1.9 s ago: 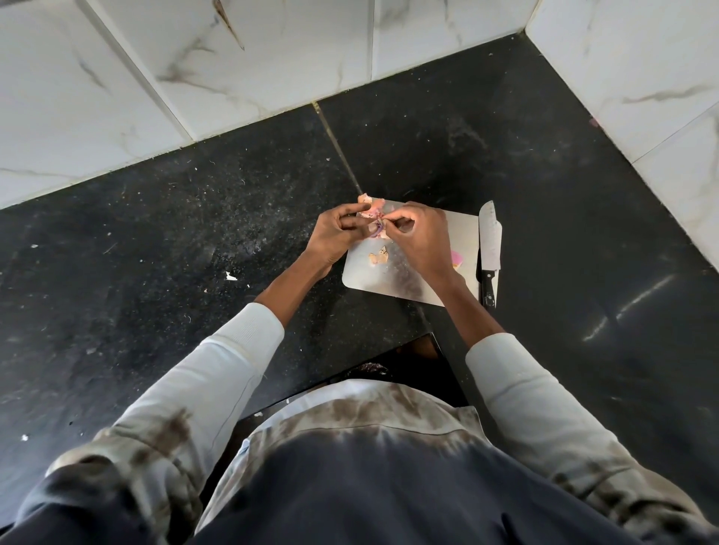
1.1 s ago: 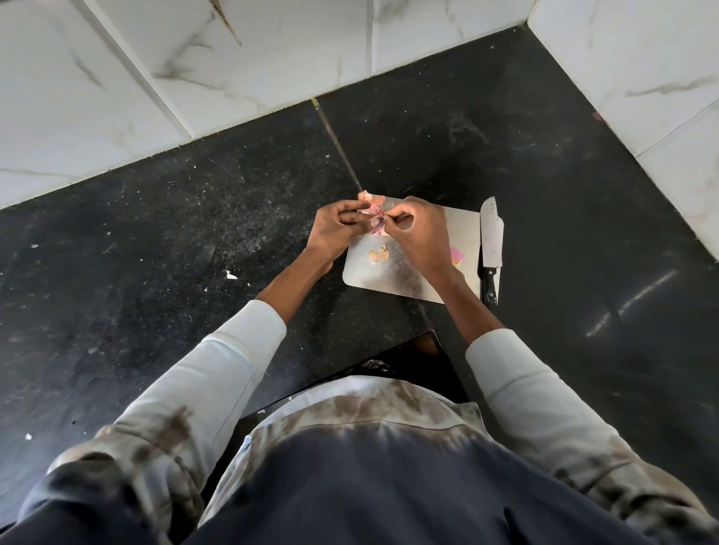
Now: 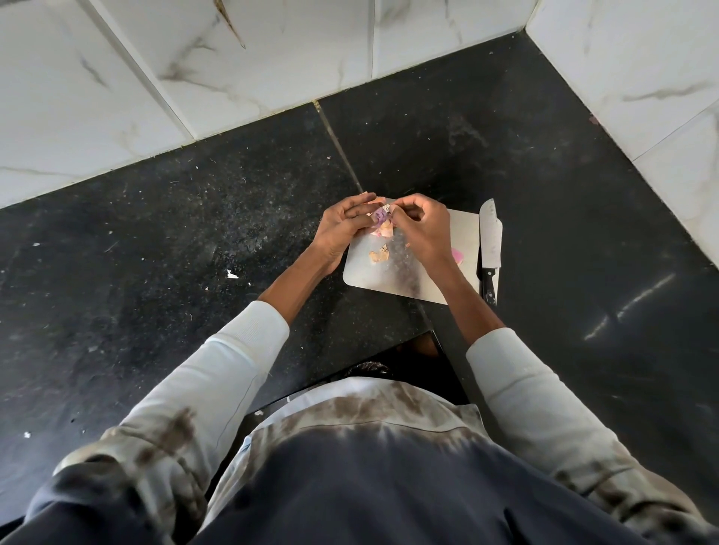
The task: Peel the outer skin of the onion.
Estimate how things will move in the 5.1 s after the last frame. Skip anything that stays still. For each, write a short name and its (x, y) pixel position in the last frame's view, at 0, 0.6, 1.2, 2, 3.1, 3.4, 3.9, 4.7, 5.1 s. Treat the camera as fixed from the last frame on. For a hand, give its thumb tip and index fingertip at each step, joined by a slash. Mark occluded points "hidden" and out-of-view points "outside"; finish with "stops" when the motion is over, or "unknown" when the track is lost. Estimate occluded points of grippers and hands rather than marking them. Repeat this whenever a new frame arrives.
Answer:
black-handled kitchen knife: (489, 255) (489, 255) (489, 255) (489, 255) (491, 253) (482, 234) (404, 226) (409, 226) (396, 223)
small purple onion: (379, 217) (374, 222) (365, 230) (379, 229) (414, 231) (404, 224) (382, 222) (386, 224) (380, 226)
left hand: (380, 223)/(374, 204) (374, 233)/(373, 211) (367, 242)/(362, 214) (382, 245)/(381, 215) (412, 247)/(410, 228) (403, 241)/(398, 223) (389, 231)/(381, 220) (384, 236)/(383, 222) (381, 234)/(383, 222)
right hand: (392, 209)/(395, 204) (394, 210)/(396, 209) (378, 228)/(388, 218) (387, 221)/(391, 222) (477, 275)/(499, 265) (484, 248)/(486, 248) (416, 235)/(420, 230) (418, 236)/(424, 233) (410, 234)/(412, 231)

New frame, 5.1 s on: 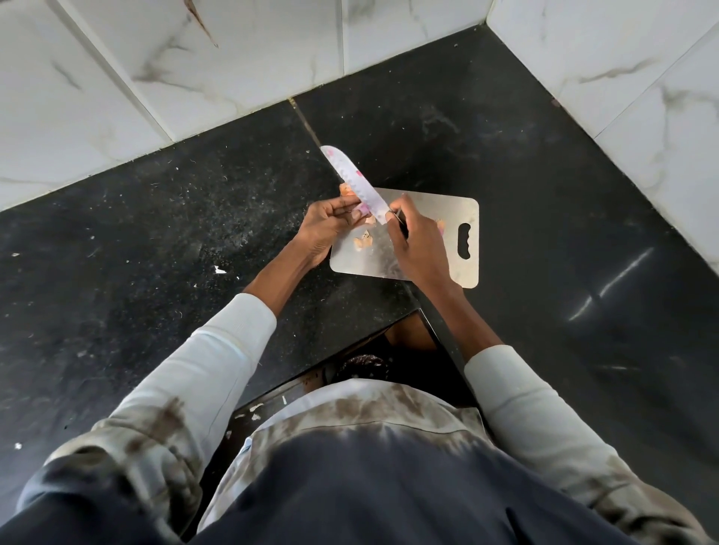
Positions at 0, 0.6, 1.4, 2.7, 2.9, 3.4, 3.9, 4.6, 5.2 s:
black-handled kitchen knife: (376, 205) (383, 206) (385, 204) (438, 211) (416, 223) (398, 236) (433, 220) (481, 229) (480, 226)
small purple onion: (362, 210) (359, 209) hidden (357, 201) (360, 201) (347, 205) (336, 209) (364, 214) (401, 214)
left hand: (363, 218)/(364, 207) (350, 223)/(360, 206) (377, 200)/(369, 216) (374, 203)/(369, 199) (400, 197)/(364, 189) (371, 187)/(323, 183) (346, 206)/(344, 202) (349, 190)/(385, 195) (401, 229)/(406, 196)
right hand: (390, 214)/(393, 211) (394, 214)/(396, 211) (396, 212)/(399, 213) (448, 226)/(450, 224) (429, 229)/(427, 232) (411, 241)/(415, 245) (441, 231)/(446, 234) (471, 249)/(484, 237) (464, 242)/(479, 234)

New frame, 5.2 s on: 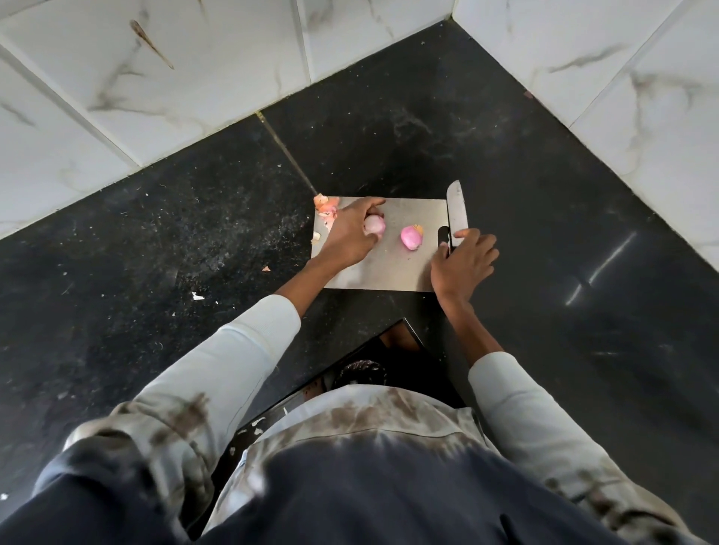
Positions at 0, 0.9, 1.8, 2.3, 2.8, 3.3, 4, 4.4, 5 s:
small purple onion: (374, 225) (393, 225) hidden hidden hidden hidden hidden hidden hidden
pink onion with a tan patch: (411, 236) (414, 209) (334, 201) (333, 205) (338, 209) (339, 205) (342, 219) (337, 219) (337, 223)
left hand: (377, 239)/(380, 205) (390, 204)/(394, 203) (330, 191)/(351, 199) (329, 197)/(349, 199) (333, 197)/(350, 206) (335, 204)/(349, 204) (340, 222)/(349, 225) (338, 227)/(345, 223) (329, 226)/(335, 211)
right hand: (443, 246)/(457, 237) (397, 219)/(418, 200) (347, 201)/(354, 189) (344, 211)/(354, 198) (350, 211)/(359, 205) (352, 205)/(359, 200) (351, 220)/(358, 214) (346, 225)/(352, 220) (353, 221)/(352, 218)

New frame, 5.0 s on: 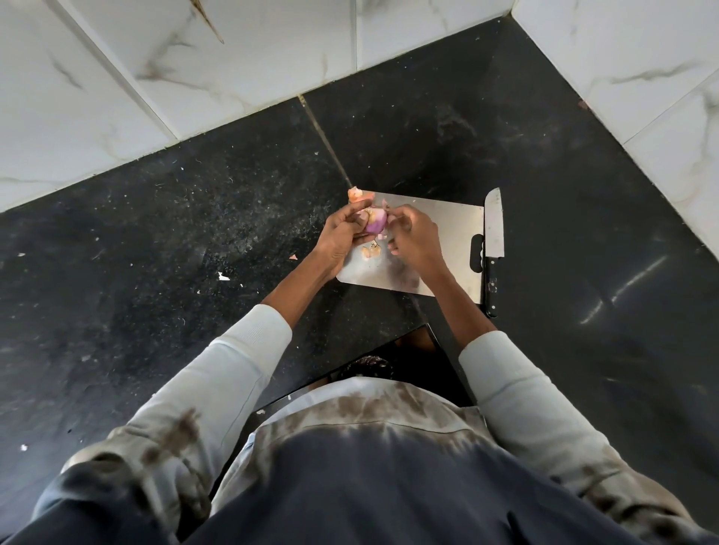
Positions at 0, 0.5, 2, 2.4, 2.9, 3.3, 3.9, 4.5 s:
pink onion with a tan patch: (374, 220) (394, 211) (405, 206) (404, 203) (409, 208) (407, 212) (407, 217) (406, 220)
left hand: (363, 222)/(371, 208) (392, 202)/(390, 197) (396, 199)/(398, 191) (402, 201)/(394, 206) (411, 204)/(399, 206) (406, 214)/(396, 218) (404, 211)/(397, 205) (403, 213)/(399, 212)
right hand: (389, 220)/(387, 216) (399, 206)/(402, 206) (410, 206)/(407, 211) (408, 204)/(408, 210) (416, 211)/(416, 215) (415, 216)/(413, 220) stops

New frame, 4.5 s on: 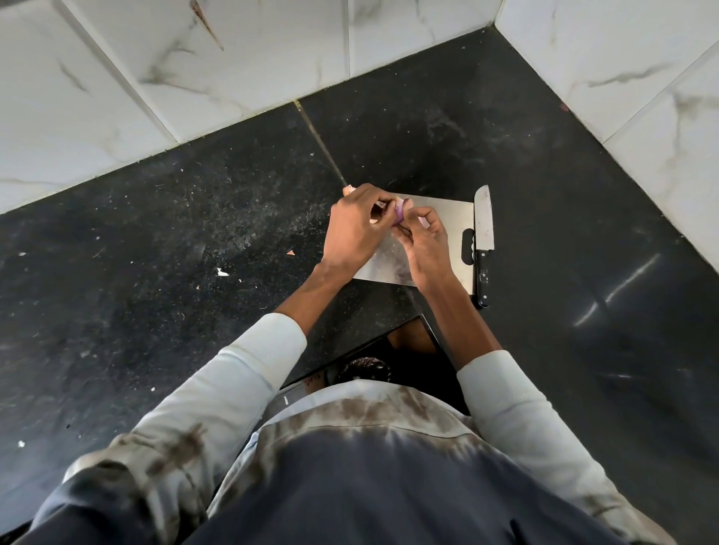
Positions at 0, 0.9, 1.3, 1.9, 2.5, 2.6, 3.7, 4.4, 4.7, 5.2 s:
pink onion with a tan patch: (399, 210) (403, 212) (402, 211) (406, 212) stops
right hand: (405, 210)/(404, 213) (408, 209)/(410, 214) (412, 208)/(411, 215) (416, 209)/(413, 214) (425, 211)/(417, 209) (426, 211)/(417, 208) (420, 212)/(416, 206) (420, 220)/(419, 214) (420, 221)/(419, 215) (424, 219)/(414, 210)

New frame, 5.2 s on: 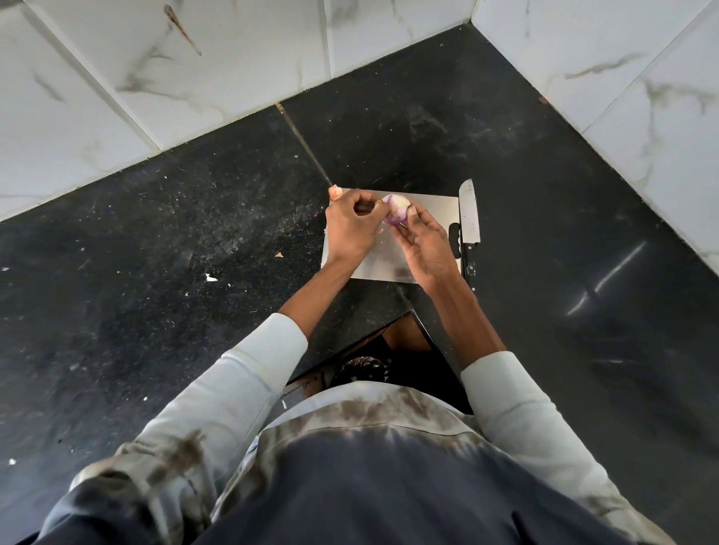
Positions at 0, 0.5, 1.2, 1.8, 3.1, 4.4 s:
pink onion with a tan patch: (395, 209) (393, 206) (395, 209) (393, 208) (382, 209) (380, 201)
left hand: (383, 204)/(380, 208) (392, 207)/(384, 199) (375, 204)/(370, 210) (376, 208)/(377, 216) (375, 199)/(381, 201) (375, 195)/(370, 195)
right hand: (409, 214)/(398, 207) (401, 211)/(397, 200) (410, 214)/(400, 207) (384, 214)/(395, 200) (383, 210)/(391, 205) (378, 201)/(375, 201)

